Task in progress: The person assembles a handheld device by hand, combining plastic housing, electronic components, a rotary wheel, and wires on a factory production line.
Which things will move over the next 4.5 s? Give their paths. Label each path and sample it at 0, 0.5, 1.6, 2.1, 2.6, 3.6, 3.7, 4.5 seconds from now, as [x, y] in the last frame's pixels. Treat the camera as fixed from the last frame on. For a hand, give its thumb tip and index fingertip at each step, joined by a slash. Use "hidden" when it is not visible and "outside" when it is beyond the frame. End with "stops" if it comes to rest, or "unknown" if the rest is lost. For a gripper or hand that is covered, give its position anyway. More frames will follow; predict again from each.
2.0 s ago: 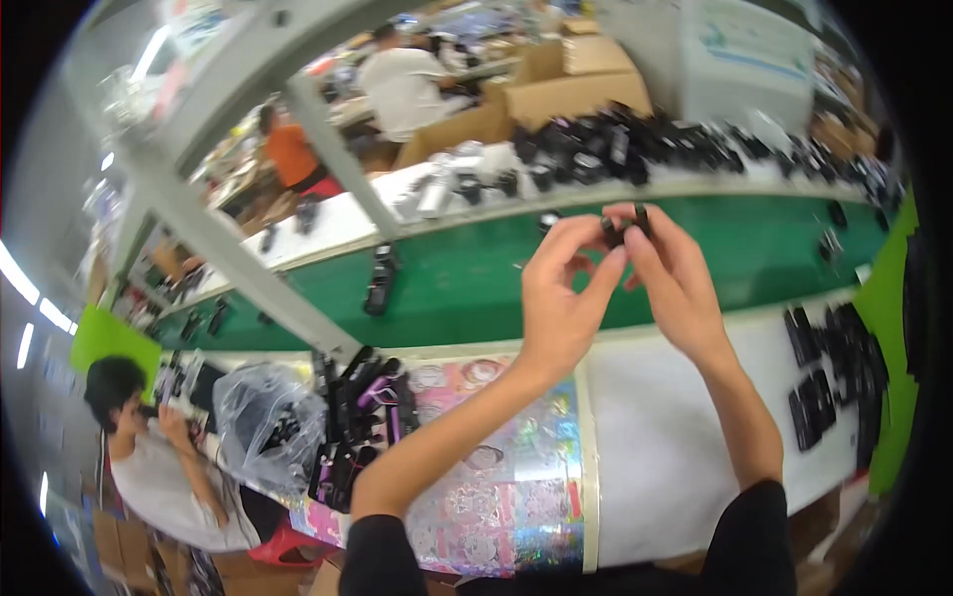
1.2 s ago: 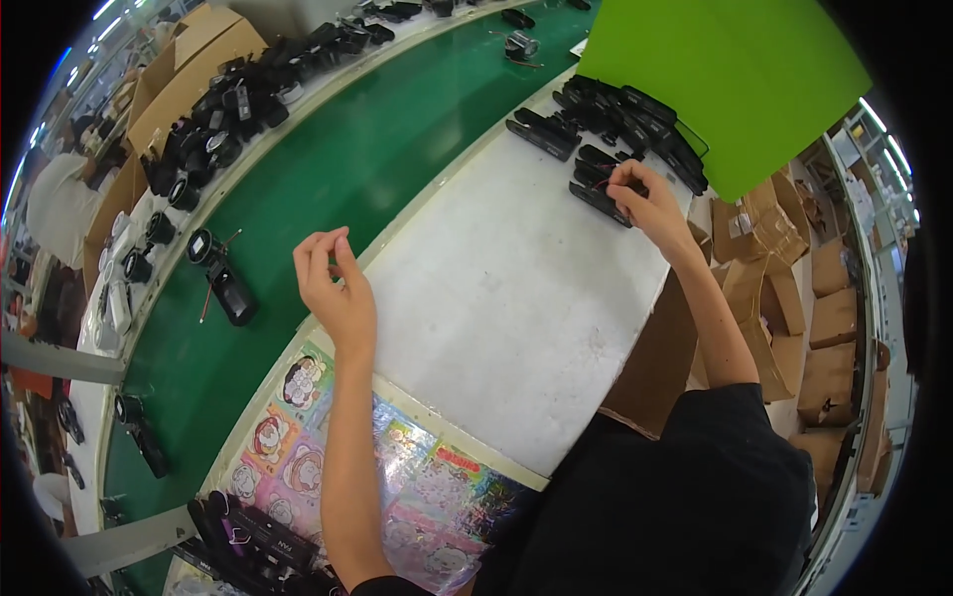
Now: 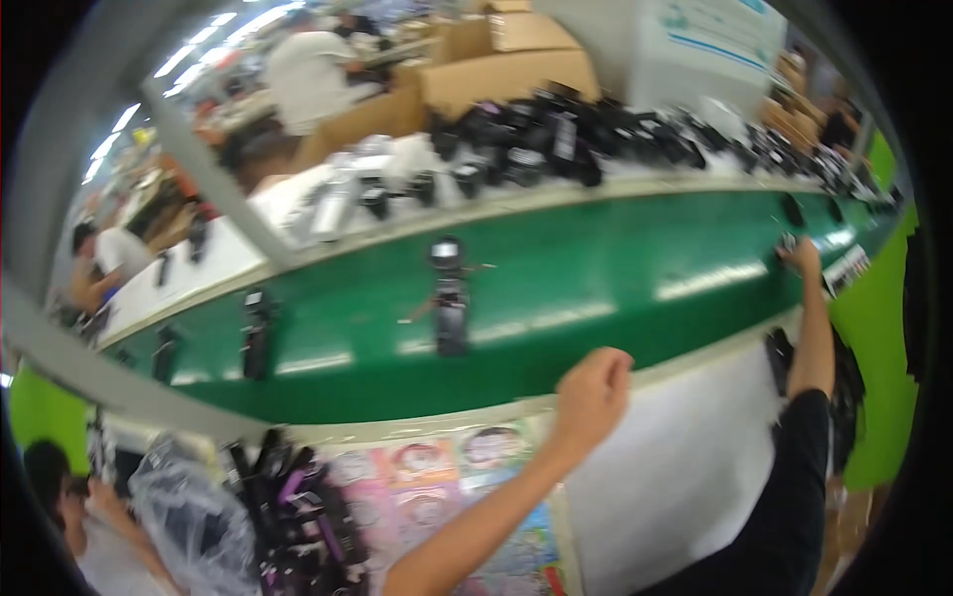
round black fan head with wires: [788, 250] [656, 230] [286, 285] [315, 285] [343, 310] [335, 292] [336, 294] [380, 311]
small black plastic hinge cover: hidden hidden [451, 272] [476, 269] [503, 265] hidden hidden [490, 267]
left hand: [624, 360]/[625, 358] [620, 323]/[584, 283] [331, 246]/[351, 214] [298, 246]/[343, 213] [361, 264]/[364, 219] [307, 258]/[339, 235] [305, 259]/[339, 237] [375, 274]/[374, 237]
right hand: [780, 251]/[799, 246] [675, 212]/[680, 226] [367, 302]/[381, 231] [375, 294]/[333, 231] [409, 308]/[401, 263] [367, 306]/[371, 288] [368, 309]/[370, 289] [414, 316]/[433, 290]

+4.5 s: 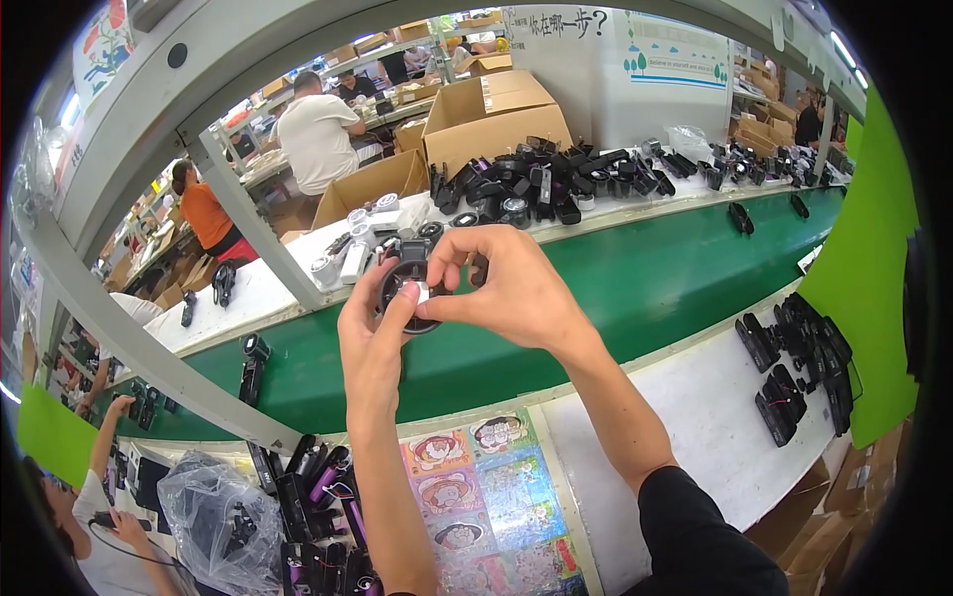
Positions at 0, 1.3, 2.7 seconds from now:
round black fan head with wires: [411, 295] [433, 302] [425, 329]
small black plastic hinge cover: [478, 270] [456, 235] [399, 266]
left hand: [405, 280]/[401, 261] [426, 286]/[438, 261] [372, 277]/[402, 261]
right hand: [432, 303]/[443, 287] [465, 259]/[457, 196] [412, 261]/[413, 258]

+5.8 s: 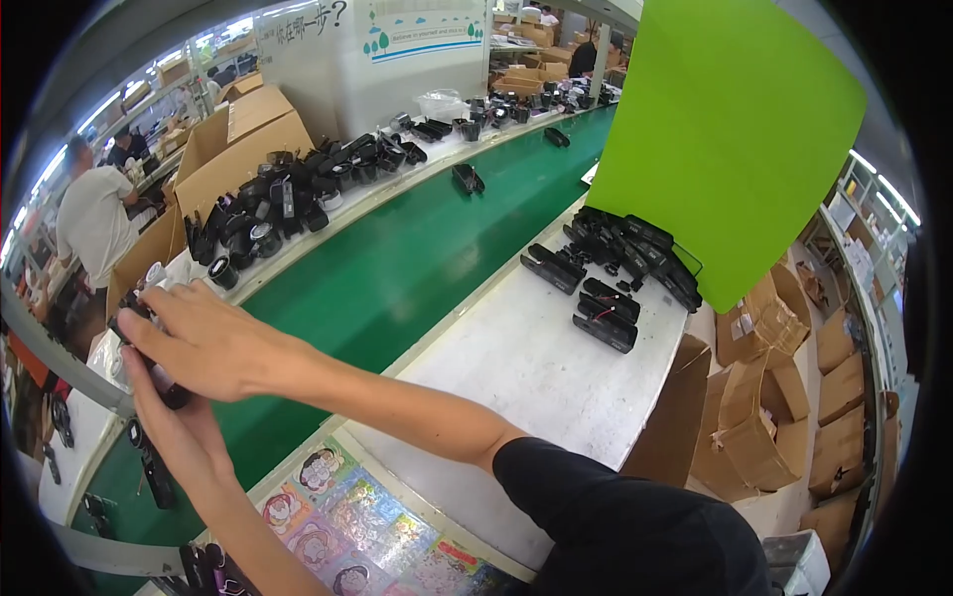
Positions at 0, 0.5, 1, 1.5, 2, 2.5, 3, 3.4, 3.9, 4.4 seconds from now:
round black fan head with wires: [153, 355] [353, 357] [355, 359] [306, 343] [296, 323] [378, 252] [368, 248] [341, 275] [325, 303] [311, 305]
black plastic handle housing: [468, 179] [455, 176] [451, 184] [331, 302] [323, 301] [314, 319] [318, 323] [347, 379] [358, 393] [346, 388]
small black plastic hinge cover: [131, 310] [341, 317] [353, 322] [285, 317] [264, 312] [356, 252] [344, 275] [334, 295] [321, 322] [329, 342]
left hand: [125, 354]/[139, 322] [324, 331]/[349, 331] [347, 333]/[360, 334] [280, 337]/[300, 326] [281, 319]/[280, 311] [329, 338]/[276, 308] [341, 312]/[316, 313] [296, 354]/[343, 344] [310, 364]/[350, 349] [311, 359]/[344, 342]
right hand: [135, 324]/[156, 316] [433, 199]/[457, 183] [452, 197]/[471, 192] [355, 303]/[340, 277] [292, 335]/[292, 305] [383, 235]/[374, 251] [373, 234]/[363, 242] [345, 255]/[333, 259] [318, 302]/[315, 309] [311, 328]/[303, 307]

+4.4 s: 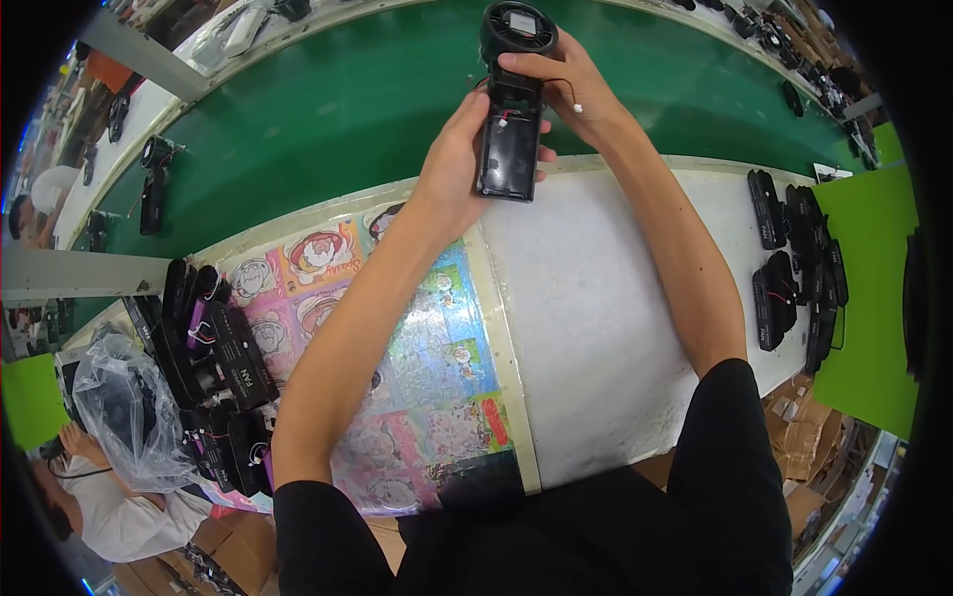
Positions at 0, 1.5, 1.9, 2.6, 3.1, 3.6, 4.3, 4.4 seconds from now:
round black fan head with wires: [518, 33] [503, 46] [518, 39] outside [484, 118] [427, 79] [398, 81] [405, 81]
black plastic handle housing: [509, 149] [511, 160] [519, 158] [586, 258] [574, 261] stops
small black plastic hinge cover: [514, 86] [504, 101] [511, 94] [506, 54] [551, 133] [476, 37] stops
left hand: [481, 90]/[533, 97] [511, 107]/[515, 99] [500, 105]/[514, 103] [573, 201]/[579, 199] [471, 110]/[477, 85] [480, 84]/[436, 47] [440, 54]/[435, 33] [438, 50]/[438, 34]
right hand: [505, 55]/[500, 32] [497, 97]/[492, 31] [505, 51]/[513, 17] outside [498, 111]/[487, 63] [487, 33]/[472, 6] [469, 55]/[451, 16] [469, 56]/[454, 7]

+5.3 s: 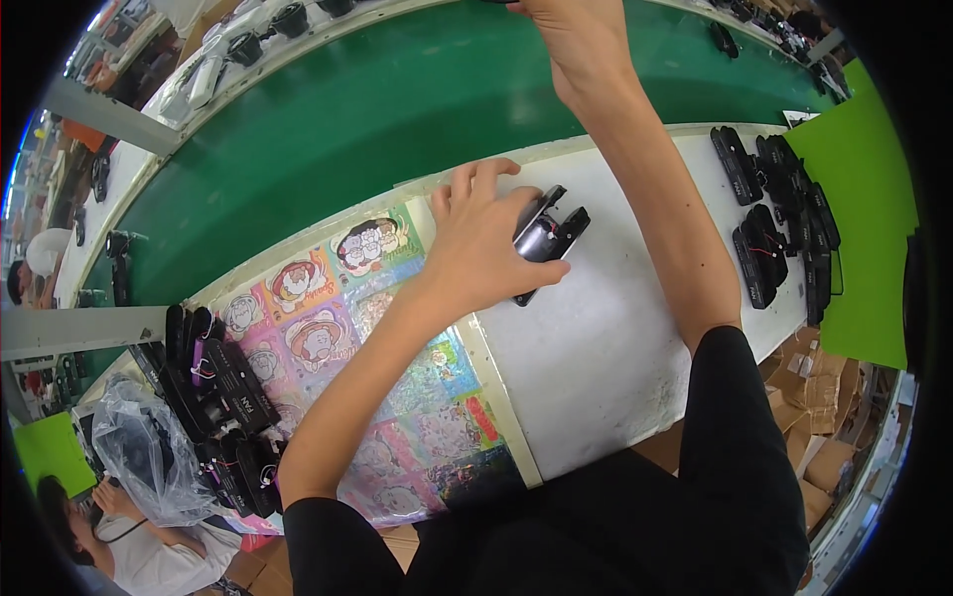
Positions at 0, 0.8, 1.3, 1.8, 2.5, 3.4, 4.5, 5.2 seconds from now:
round black fan head with wires: hidden outside [417, 73] [425, 75] [425, 79] [404, 34] [384, 39] [384, 39]
black plastic handle housing: [542, 246] [475, 197] [460, 198] [457, 196] [458, 197] [418, 113] [408, 100] [408, 100]
small black plastic hinge cover: hidden [446, 42] [434, 130] [440, 133] [440, 136] [409, 73] [316, 83] [316, 83]
left hand: [552, 271]/[527, 195] [441, 139]/[488, 124] [435, 131]/[476, 136] [453, 131]/[468, 134] [451, 130]/[470, 137] [426, 77]/[427, 79] [127, 393]/[146, 415] [160, 430]/[155, 422]
right hand: outside outside [407, 59]/[410, 72] [416, 68]/[398, 67] [413, 69]/[397, 69] [490, 33]/[494, 32] [505, 39]/[501, 34] [488, 45]/[484, 42]

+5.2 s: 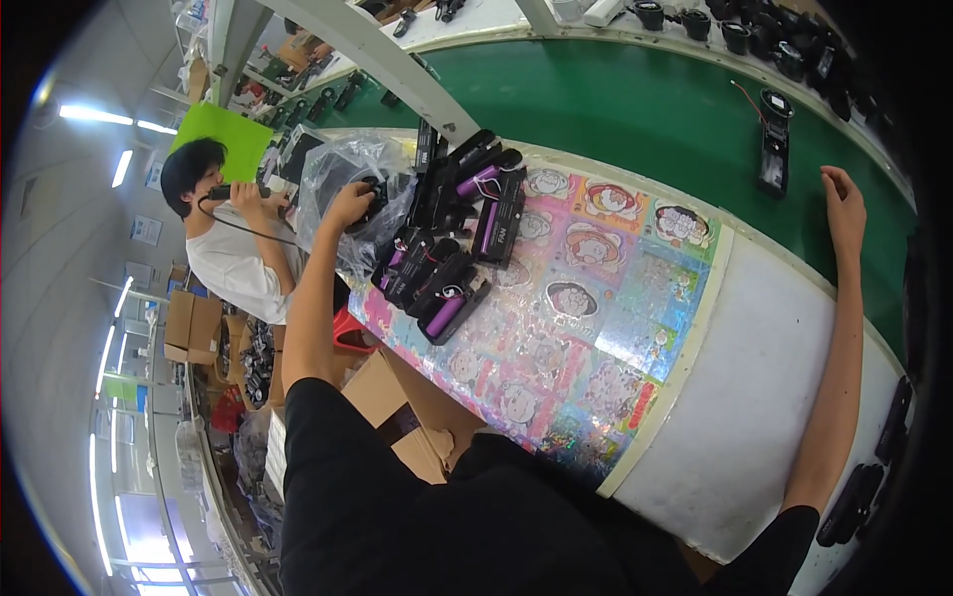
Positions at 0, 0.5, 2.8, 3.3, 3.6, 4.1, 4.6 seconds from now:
left hand: [371, 193]/[371, 186] [356, 188]/[346, 186] unknown
right hand: [828, 172]/[826, 168] [816, 160]/[815, 156] [759, 180]/[758, 201] stops

